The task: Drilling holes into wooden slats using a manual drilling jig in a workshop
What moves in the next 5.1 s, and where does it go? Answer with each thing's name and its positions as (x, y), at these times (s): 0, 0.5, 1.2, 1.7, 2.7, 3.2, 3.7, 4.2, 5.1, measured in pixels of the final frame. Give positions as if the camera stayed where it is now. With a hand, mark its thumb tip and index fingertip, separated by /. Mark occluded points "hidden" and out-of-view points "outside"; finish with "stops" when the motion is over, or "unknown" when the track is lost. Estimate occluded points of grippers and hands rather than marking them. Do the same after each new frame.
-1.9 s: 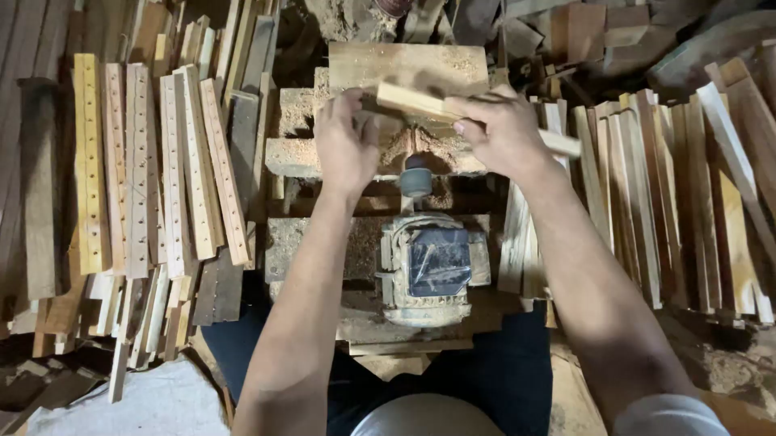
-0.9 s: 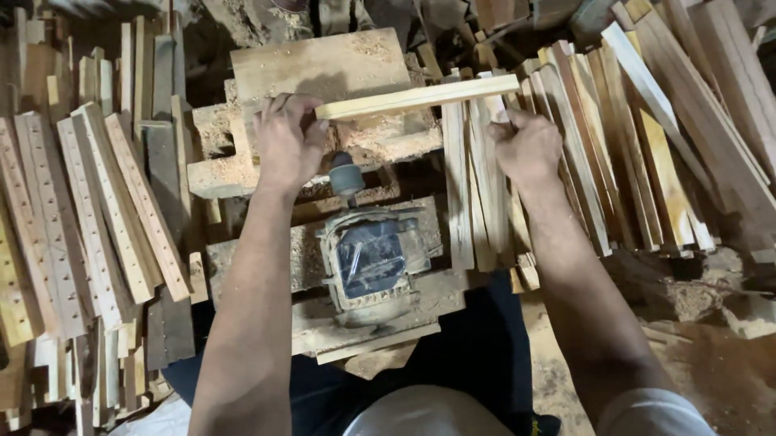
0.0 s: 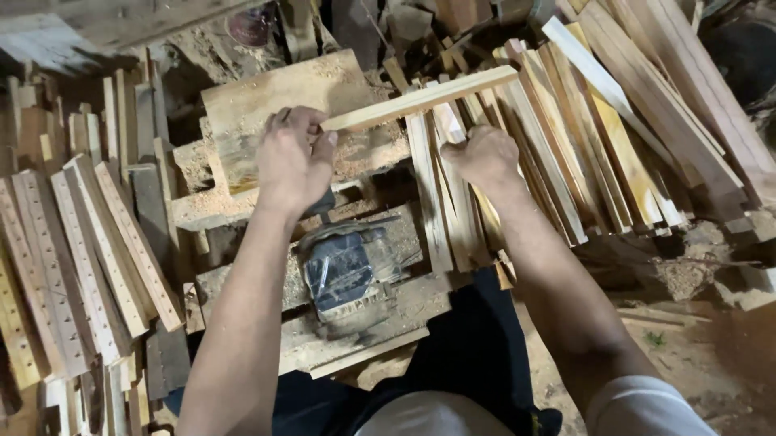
pale yellow wooden slat with pencil line: (416, 101) (401, 96) (410, 112) (406, 118) (365, 113) (366, 112) (368, 111) (373, 114) (365, 116)
whitish wooden slat: (462, 173) (426, 188) (448, 168) (453, 178) (431, 189) (437, 188) (443, 188) (439, 182) (427, 191)
left hand: (334, 141)/(324, 127) (315, 144)/(306, 129) (327, 150)/(320, 136) (326, 151)/(318, 135) (286, 140)/(279, 123) (294, 148)/(285, 128) (283, 139)/(280, 120) (296, 140)/(287, 123) (288, 146)/(283, 127)
right hand: (442, 157)/(464, 156) (392, 162)/(425, 146) (436, 164)/(449, 157) (444, 151)/(452, 148) (327, 136)/(321, 111) (329, 137)/(325, 113) (424, 133)/(416, 127) (425, 153)/(423, 137) (318, 137)/(315, 117)

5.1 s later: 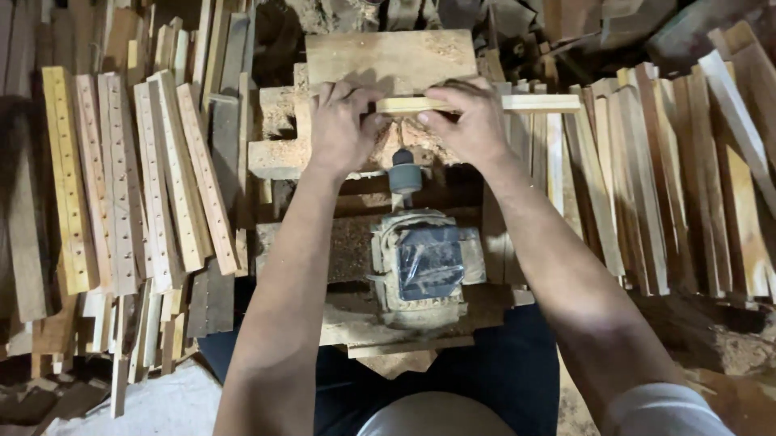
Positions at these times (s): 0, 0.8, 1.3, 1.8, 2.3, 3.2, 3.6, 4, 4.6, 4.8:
pale yellow wooden slat with pencil line: (474, 104) (476, 105) (474, 107) (474, 110) (459, 104) (458, 106) (457, 107) (448, 101) (441, 105) (439, 106)
left hand: (381, 116)/(381, 95) (384, 120)/(381, 103) (384, 124)/(383, 104) (382, 127)/(383, 111) (381, 122)/(376, 102) (375, 124)/(373, 105) stops

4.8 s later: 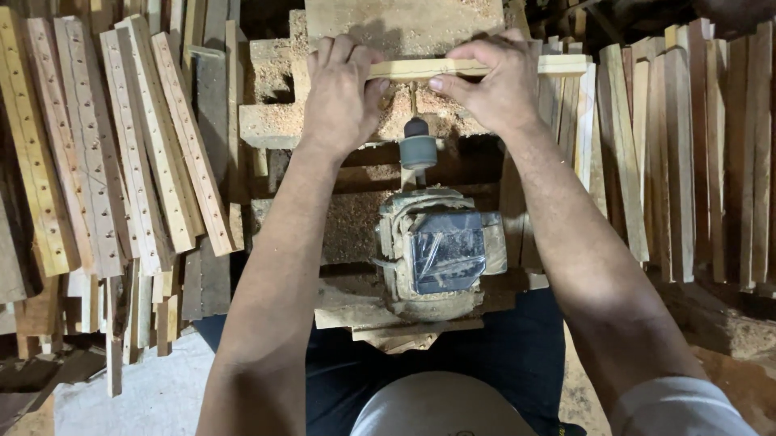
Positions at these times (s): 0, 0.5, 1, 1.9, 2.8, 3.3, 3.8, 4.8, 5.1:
pale yellow wooden slat with pencil line: (458, 68) (459, 69) (444, 61) (437, 68) (424, 65) (422, 68) (422, 75) (409, 71) (408, 73)
left hand: (378, 83)/(376, 64) (376, 88)/(375, 67) (376, 86)/(363, 61) (388, 84)/(381, 64) (396, 79)/(376, 56) (393, 85)/(374, 63) (387, 90)/(375, 69) stops

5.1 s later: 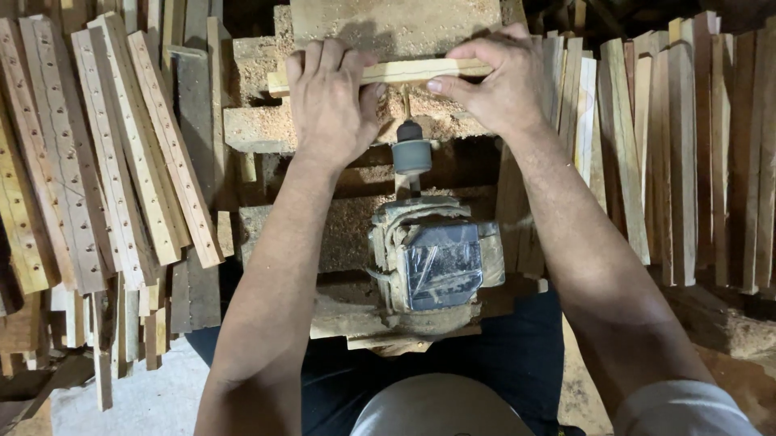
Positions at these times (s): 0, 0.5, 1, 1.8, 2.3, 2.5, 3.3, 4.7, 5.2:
pale yellow wooden slat with pencil line: (400, 73) (382, 64) (378, 73) (356, 66) (353, 73) (353, 75) (330, 75) (305, 80) (304, 84)
left hand: (378, 86)/(365, 65) (352, 82)/(359, 54) (380, 84)/(362, 60) (356, 79)/(356, 53) (384, 86)/(368, 61) (383, 86)/(370, 62) (383, 81)/(367, 60) (379, 85)/(366, 61) (377, 89)/(371, 67)
right hand: (433, 89)/(454, 53) (433, 77)/(447, 50) (430, 86)/(446, 54) (433, 79)/(445, 48) (430, 84)/(443, 58) (430, 84)/(443, 56) (426, 81)/(432, 53) stops

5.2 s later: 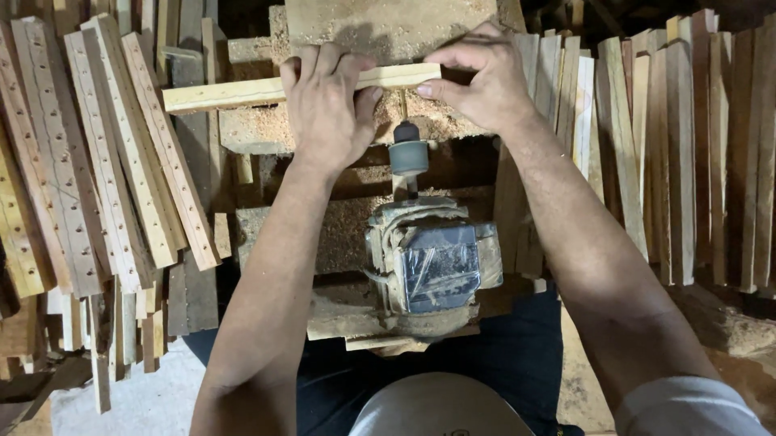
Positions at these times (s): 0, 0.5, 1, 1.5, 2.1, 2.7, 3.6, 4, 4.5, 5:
pale yellow wooden slat with pencil line: (302, 87) (283, 80) (282, 86) (282, 91) (351, 52) outside (501, 64) (501, 68) (493, 68) (482, 68)
left hand: (375, 92)/(369, 70) (390, 81)/(369, 53) (380, 87)/(369, 64) (375, 92)/(369, 72) (320, 85)/(306, 60) (323, 30)/(315, 1) (385, 79)/(382, 69) (381, 86)/(378, 71) (387, 80)/(377, 68) (385, 86)/(378, 64)
right hand: (420, 90)/(427, 60) (416, 84)/(414, 52) (413, 86)/(415, 55) (415, 93)/(416, 62) (465, 32)/(470, 23) outside (431, 86)/(453, 63) (431, 87)/(454, 65) (427, 81)/(444, 60) (413, 86)/(430, 63)

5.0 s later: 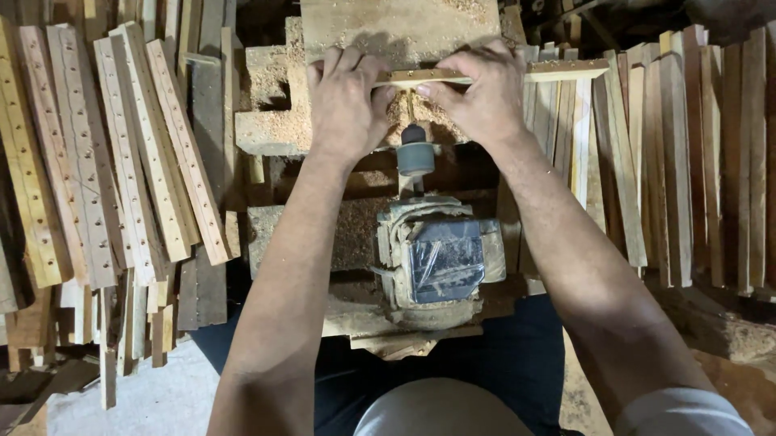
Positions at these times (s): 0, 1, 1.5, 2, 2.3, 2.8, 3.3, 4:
pale yellow wooden slat with pencil line: (485, 74) (465, 74) (464, 80) (448, 74) (447, 76) (441, 82) (425, 76) (419, 81)
left hand: (392, 91)/(386, 70) (376, 96)/(360, 75) (364, 103)/(362, 79) (397, 86)/(381, 74) (392, 89)/(371, 73) (388, 94)/(370, 85) (392, 86)/(373, 73) (383, 94)/(370, 80)
right hand: (419, 91)/(436, 69) (442, 87)/(462, 66) (440, 95)/(462, 71) (423, 89)/(441, 67) (419, 90)/(440, 69) (420, 99)/(442, 72) (431, 90)/(452, 65) (428, 97)/(450, 67)

